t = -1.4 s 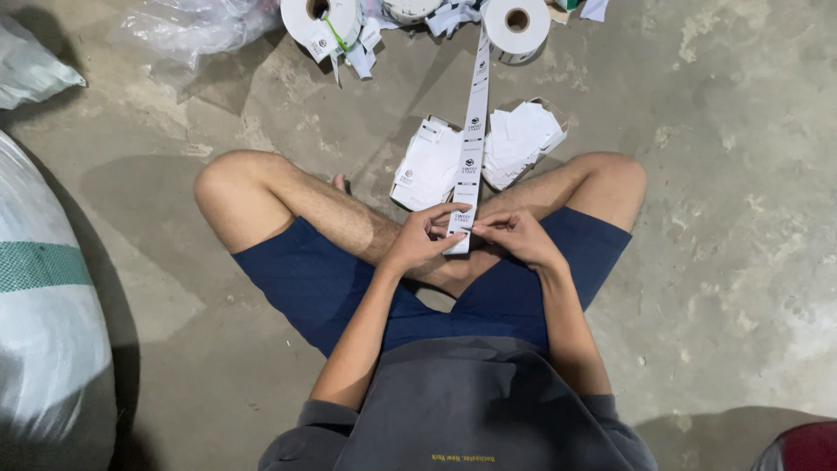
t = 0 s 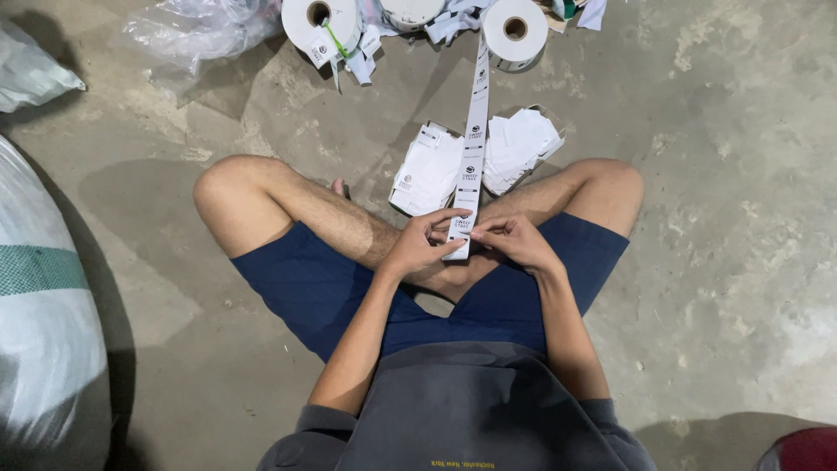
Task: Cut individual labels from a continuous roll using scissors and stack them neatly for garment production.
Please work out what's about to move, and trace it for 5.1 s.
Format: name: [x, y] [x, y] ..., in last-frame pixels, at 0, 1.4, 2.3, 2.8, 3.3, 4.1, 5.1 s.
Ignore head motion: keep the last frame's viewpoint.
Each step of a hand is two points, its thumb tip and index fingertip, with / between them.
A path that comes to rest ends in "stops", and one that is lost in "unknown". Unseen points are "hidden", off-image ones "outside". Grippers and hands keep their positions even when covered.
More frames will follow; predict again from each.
printed white label strip: [472, 154] [474, 157] [465, 132] [438, 120] [433, 115] [466, 161] [461, 149]
red-handled thread snips: [481, 234] [479, 233] [476, 227] [527, 195] [544, 153] [494, 206] [493, 222]
cut white label: hidden hidden [455, 241] [478, 210] [512, 148] hidden hidden
left hand: [462, 247]/[469, 211] [463, 246]/[470, 211] [461, 240]/[460, 198] [407, 191]/[411, 178] [387, 178]/[369, 160] [454, 261]/[451, 244] [454, 239]/[440, 207]
right hand: [470, 233]/[465, 227] [465, 235]/[466, 236] [469, 227]/[463, 227] [503, 197]/[512, 214] [519, 145]/[522, 163] [463, 206]/[466, 213] [464, 228]/[467, 223]

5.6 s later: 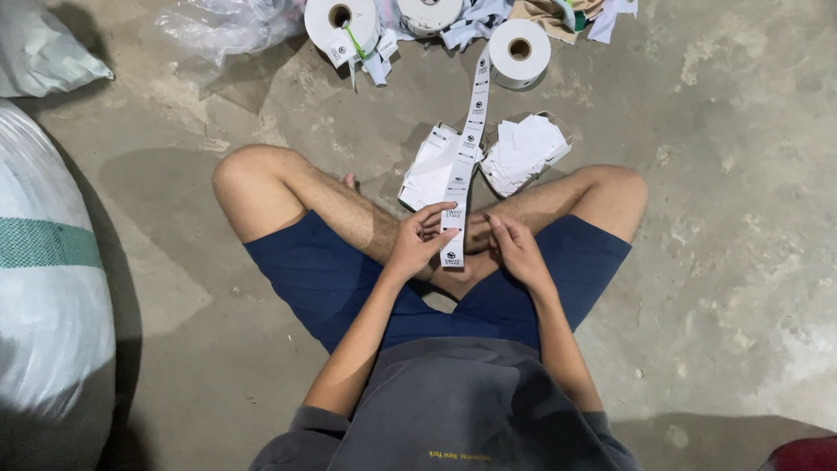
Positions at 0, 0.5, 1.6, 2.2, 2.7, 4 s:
printed white label strip: [468, 154] [469, 149] [477, 165] stops
left hand: [459, 232]/[455, 202] [457, 227]/[454, 205] [463, 245]/[464, 219] [465, 247]/[468, 221] [465, 247]/[468, 221] [475, 247]/[481, 219]
right hand: [487, 213]/[473, 225] [482, 236]/[478, 227] [470, 239]/[468, 229] [471, 240]/[472, 231] [472, 241]/[472, 235] [473, 243]/[477, 242]

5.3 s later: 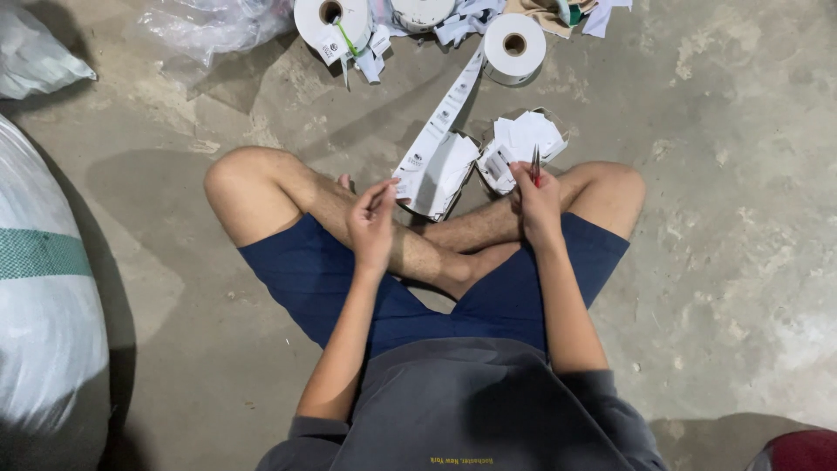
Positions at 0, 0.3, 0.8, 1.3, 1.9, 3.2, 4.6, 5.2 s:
white label roll: [514, 48] [506, 58] [498, 64] stops
printed white label strip: [437, 128] [404, 135] [423, 135] [430, 136] [436, 136] [443, 155] [451, 159] [453, 160]
red-handled thread snips: [536, 169] [539, 159] [556, 159] [528, 182] [493, 210] [475, 222] [476, 231] [475, 232]
cut white label: [497, 164] [501, 157] [524, 149] [516, 160] hidden hidden hidden hidden
left hand: [392, 186]/[394, 175] [341, 194]/[325, 177] [391, 191]/[393, 182] [416, 202]/[400, 174] [445, 220]/[440, 193] [450, 225]/[451, 198] [453, 238]/[456, 211] [454, 240]/[457, 214]
right hand: [512, 163]/[513, 168] [520, 154]/[518, 160] [537, 151]/[543, 171] [514, 175]/[512, 168] [462, 203]/[466, 212] [466, 222]/[462, 215] [465, 235]/[465, 222] [463, 236]/[463, 225]

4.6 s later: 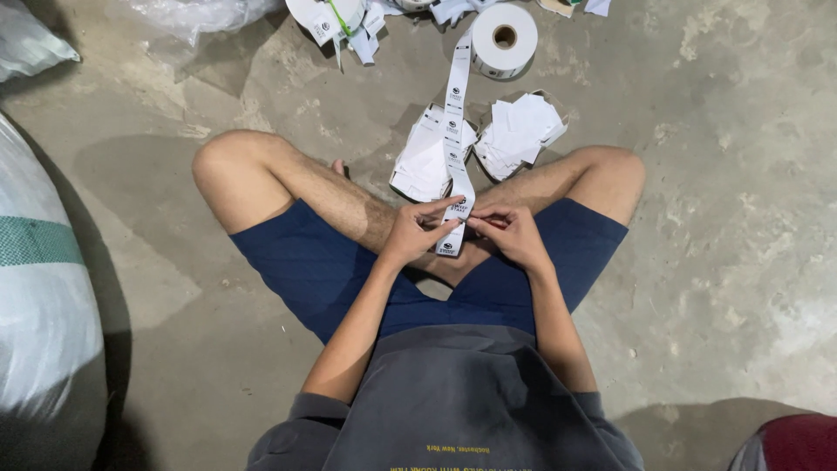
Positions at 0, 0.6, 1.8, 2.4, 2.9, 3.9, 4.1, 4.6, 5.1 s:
printed white label strip: [454, 144] [455, 145] [457, 148] [459, 148] [462, 147] [462, 147] [461, 146] [456, 133] [410, 126]
red-handled thread snips: [479, 218] [478, 220] [479, 222] [477, 223] [477, 223] [477, 222] [478, 221] [521, 193] [550, 142]
cut white label: hidden hidden hidden hidden hidden hidden [456, 241] [478, 200] [513, 137]
left hand: [455, 226]/[458, 198] [457, 228]/[460, 201] [458, 232]/[461, 203] [460, 233]/[465, 205] [461, 234]/[465, 206] [460, 235]/[467, 204] [460, 231]/[463, 198] [419, 189]/[416, 172] [366, 186]/[348, 168]
right hand: [468, 223]/[468, 210] [465, 223]/[466, 212] [467, 227]/[468, 222] [466, 227]/[469, 226] [465, 227]/[471, 228] [466, 226]/[471, 227] [462, 222]/[466, 219] [500, 193]/[506, 207] [532, 135]/[528, 144]

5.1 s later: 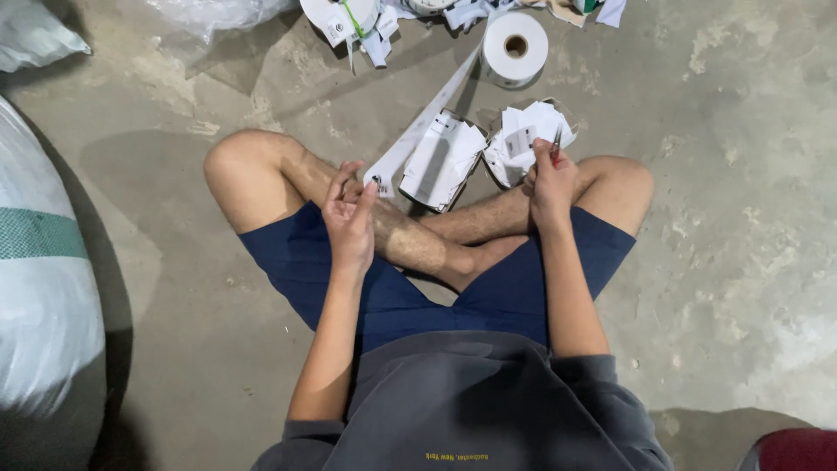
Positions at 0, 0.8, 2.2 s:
printed white label strip: [418, 127] [464, 146] [459, 161]
red-handled thread snips: [556, 147] [503, 210] [486, 226]
left hand: [374, 185]/[356, 166] [461, 243]/[452, 216] [459, 228]/[458, 199]
right hand: [538, 139]/[534, 148] [471, 210]/[478, 227] [479, 225]/[481, 220]

